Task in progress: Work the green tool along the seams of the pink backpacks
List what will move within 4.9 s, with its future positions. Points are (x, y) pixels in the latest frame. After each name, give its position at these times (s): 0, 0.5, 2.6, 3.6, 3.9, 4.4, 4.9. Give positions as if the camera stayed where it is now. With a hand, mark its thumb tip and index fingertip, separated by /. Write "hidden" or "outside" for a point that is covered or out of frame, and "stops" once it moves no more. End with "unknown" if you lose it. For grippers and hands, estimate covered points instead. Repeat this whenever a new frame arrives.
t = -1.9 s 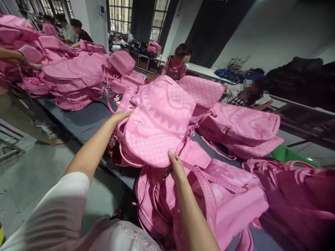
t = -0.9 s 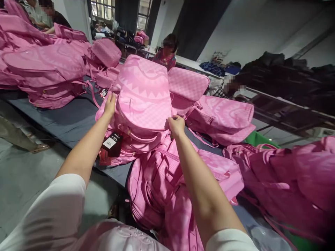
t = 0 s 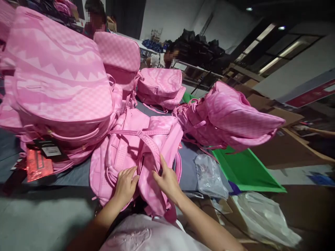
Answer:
pink backpack with padded back: (160, 160) (214, 202) (239, 220) (201, 199) (199, 192) (197, 188) (196, 188)
left hand: (137, 174)/(138, 166) (153, 182)/(150, 171) (181, 171)/(185, 171) (181, 179)/(181, 168) (185, 181)/(187, 172) (207, 191)/(201, 186) (205, 187)/(199, 183)
right hand: (154, 171)/(159, 153) (224, 192)/(223, 185) (229, 199)/(222, 190) (200, 197)/(196, 189) (200, 192)/(200, 184) (199, 196)/(197, 191) (198, 195)/(197, 191)

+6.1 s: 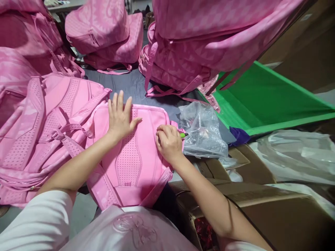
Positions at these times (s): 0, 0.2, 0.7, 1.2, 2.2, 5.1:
pink backpack with padded back: (133, 157) (132, 156) (131, 159) (133, 154) (130, 149) (101, 161)
green pen-shaped tool: (182, 135) (181, 132) (191, 142) (201, 168) (175, 156) hidden
left hand: (142, 120)/(134, 104) (142, 118)/(131, 104) (159, 147)/(158, 130) (159, 151)/(162, 140) (156, 153)/(152, 155) (123, 152)/(126, 147)
right hand: (156, 134)/(155, 135) (156, 129)/(155, 130) (184, 125)/(189, 119) (187, 156)/(183, 150) (161, 152)/(161, 156) unknown

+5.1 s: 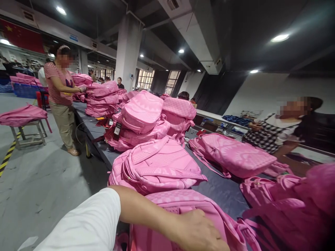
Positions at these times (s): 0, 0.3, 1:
pink backpack with padded back: (183, 223) (184, 241) outside
left hand: outside/(219, 250) outside (214, 244)/(251, 239)

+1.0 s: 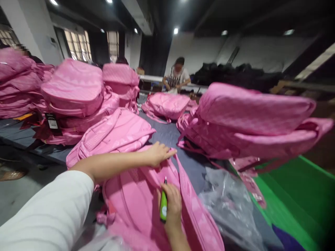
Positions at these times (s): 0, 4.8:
pink backpack with padded back: (154, 206) (148, 178)
left hand: (160, 167)/(176, 150) (170, 176)/(180, 160)

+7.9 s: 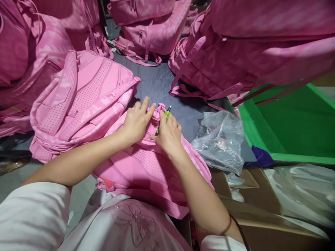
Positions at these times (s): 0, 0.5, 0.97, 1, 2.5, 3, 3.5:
green pen-shaped tool: (164, 120) (168, 121) (169, 135) (166, 136) (163, 141) (163, 142) (159, 142)
right hand: (148, 132)/(160, 111) (159, 131)/(165, 111) (164, 137)/(160, 132) (162, 137)/(159, 133) (156, 140)/(155, 138) (156, 140)/(153, 136) (155, 139)/(153, 136)

